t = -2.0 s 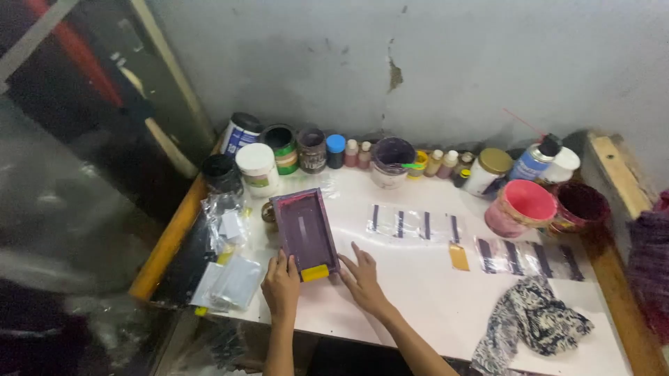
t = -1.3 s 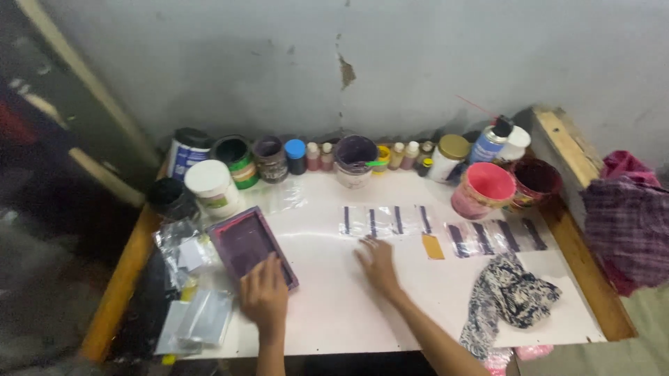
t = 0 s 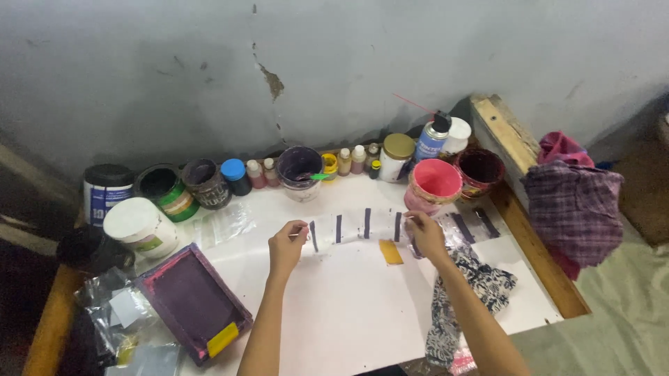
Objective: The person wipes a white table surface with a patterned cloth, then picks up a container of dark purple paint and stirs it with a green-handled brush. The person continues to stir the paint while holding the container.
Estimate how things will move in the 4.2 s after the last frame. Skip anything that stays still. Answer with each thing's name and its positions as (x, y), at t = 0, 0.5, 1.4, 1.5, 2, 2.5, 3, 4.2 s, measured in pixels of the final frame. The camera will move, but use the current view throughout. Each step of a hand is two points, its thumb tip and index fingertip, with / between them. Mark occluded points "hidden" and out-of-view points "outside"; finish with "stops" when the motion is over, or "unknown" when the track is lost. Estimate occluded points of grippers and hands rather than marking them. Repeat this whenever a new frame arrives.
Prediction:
clear plastic strip with purple stripes: (354, 226) (440, 238) (447, 231) stops
black-and-white patterned cloth: (473, 294) (473, 294) (473, 294) (473, 294) (429, 318) (347, 309) (350, 306) (354, 310)
left hand: (306, 231)/(306, 226) (392, 240)/(387, 229) (404, 228)/(391, 216) (408, 232)/(396, 221) (413, 325)/(413, 327) (325, 294)/(325, 299) (328, 303)/(326, 322) (338, 310)/(323, 307)
right hand: (406, 223)/(403, 216) (495, 223)/(495, 209) (503, 209)/(505, 198) (503, 215)/(506, 203) (446, 304)/(449, 287) (351, 300)/(350, 281) (332, 321)/(328, 304) (337, 311)/(337, 309)

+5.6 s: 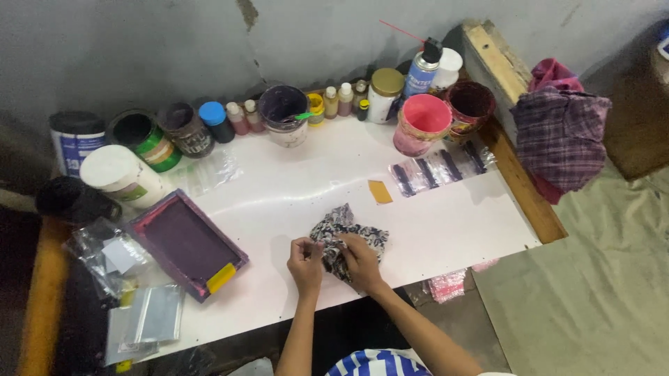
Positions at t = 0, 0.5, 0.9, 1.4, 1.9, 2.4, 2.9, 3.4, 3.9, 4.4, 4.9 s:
black-and-white patterned cloth: (345, 240) (350, 243) (347, 252) (336, 248) (312, 252) (325, 244) (297, 232) (337, 224) (346, 234) (325, 214) (313, 240)
left hand: (320, 239)/(311, 246) (335, 246)/(324, 238) (302, 255)/(306, 252) (304, 257)/(296, 238) (294, 252)/(284, 235) (290, 246)/(290, 235) (284, 249)/(283, 241) (304, 240)/(302, 231) (305, 238)/(306, 229) (298, 241)/(301, 233) (294, 246)/(293, 237)
right hand: (340, 245)/(336, 236) (368, 228)/(357, 225) (402, 176)/(399, 190) (337, 202)/(357, 187) (286, 223)/(280, 211) (318, 194)/(322, 192) (272, 195)/(272, 179) (337, 175)/(336, 161) (343, 198)/(361, 179) (311, 167)/(322, 148) (283, 219)/(283, 196)

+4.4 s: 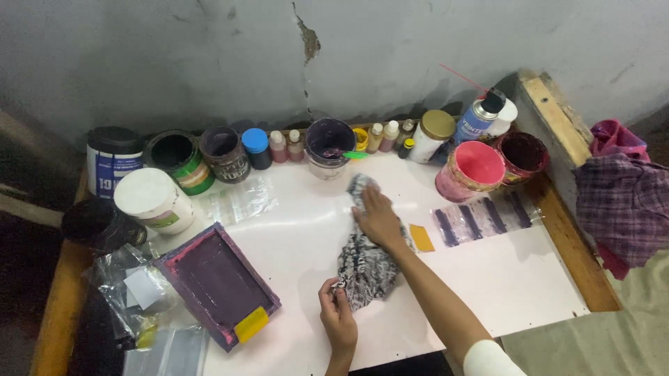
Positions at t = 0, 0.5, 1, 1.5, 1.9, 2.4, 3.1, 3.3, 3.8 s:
black-and-white patterned cloth: (367, 261) (353, 290) (385, 311) (399, 329) (340, 320) (318, 278) (316, 265) (347, 255) (373, 303)
left hand: (338, 291)/(340, 281) (331, 295)/(330, 284) (336, 294)/(331, 283) (351, 302)/(351, 295) (335, 316)/(331, 332) (322, 289)/(323, 294) (323, 290)/(322, 282) (324, 291)/(325, 282) (357, 293)/(347, 278)
right hand: (353, 207)/(364, 186) (324, 265)/(322, 237) (372, 276)/(382, 246) (404, 286)/(407, 264) (291, 288)/(279, 270) (267, 256)/(255, 244) (292, 230)/(288, 212) (330, 210)/(324, 191) (375, 270)/(366, 246)

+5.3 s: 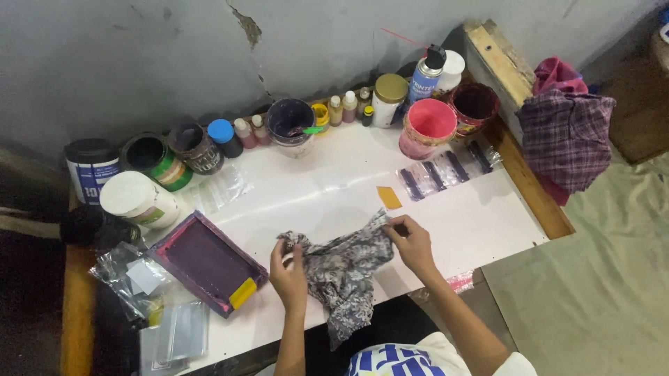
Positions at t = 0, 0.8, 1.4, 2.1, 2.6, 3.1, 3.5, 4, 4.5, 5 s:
black-and-white patterned cloth: (341, 272) (334, 205) (337, 259) (294, 215) (298, 230) (282, 212) (281, 220) (277, 219) (279, 216) (326, 242)
left hand: (298, 246)/(283, 240) (341, 258)/(325, 240) (329, 251)/(310, 237) (327, 253)/(321, 244) (331, 255)/(315, 241) (329, 255)/(311, 240) (332, 254)/(320, 243) (328, 256)/(314, 243) (328, 254)/(316, 242) (315, 222)/(313, 223)
right hand: (383, 229)/(387, 225) (338, 152)/(361, 135) (302, 231)/(281, 223) (258, 172)/(246, 158) (280, 195)/(281, 173) (270, 162)/(271, 142) (268, 180)/(271, 159) (266, 175)/(274, 153) (263, 166)/(268, 146) (320, 207)/(322, 181)

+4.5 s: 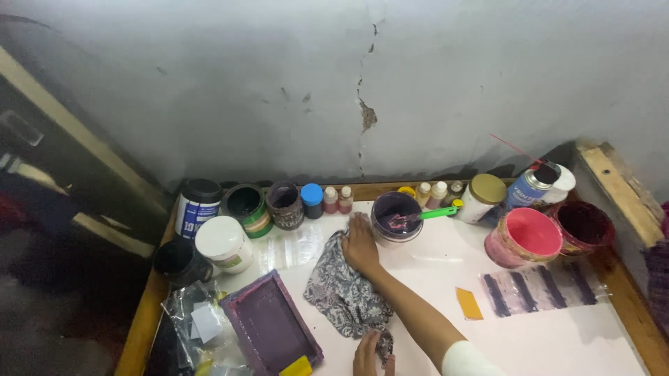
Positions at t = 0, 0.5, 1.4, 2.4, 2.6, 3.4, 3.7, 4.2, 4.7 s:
black-and-white patterned cloth: (346, 291) (395, 339) (400, 326) (393, 290) (392, 289) (394, 294) (390, 292) (397, 308) outside
container of dark purple paint: (396, 217) (396, 217) (382, 232) (359, 238) (358, 238) (358, 237) (357, 239) (361, 248) (386, 292)
left hand: (391, 351)/(378, 331) (391, 315)/(386, 314) (392, 253)/(350, 237) (381, 262)/(331, 255) (380, 262)/(330, 254) (379, 261)/(331, 253) (380, 261)/(330, 255) (384, 268)/(334, 255) (400, 300)/(354, 273)
right hand: (342, 235)/(351, 216) (396, 298)/(402, 268) (414, 277)/(421, 256) (368, 220)/(378, 200) (364, 218)/(377, 198) (370, 227)/(376, 207) (364, 217)/(380, 197) (366, 249)/(368, 229) (398, 327)/(407, 295)

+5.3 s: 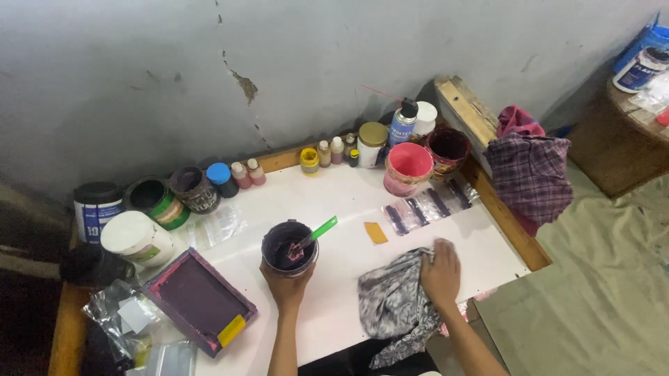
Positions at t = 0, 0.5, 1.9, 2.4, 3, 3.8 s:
black-and-white patterned cloth: (398, 303) (369, 304) (342, 286) stops
container of dark purple paint: (290, 249) (289, 248) (303, 266) (313, 267) stops
green-handled brush: (316, 234) (316, 234) (347, 266) (357, 271) (367, 267) (380, 255)
left hand: (312, 266)/(265, 250) (318, 264)/(271, 248) (320, 280)/(269, 260) (326, 279)/(286, 261) (331, 279)/(290, 258) (324, 275)/(297, 262)
right hand: (424, 253)/(437, 239) (360, 267)/(393, 247) (330, 285)/(315, 274) (338, 285)/(324, 281) (346, 279)/(339, 269) (369, 270)/(358, 259)

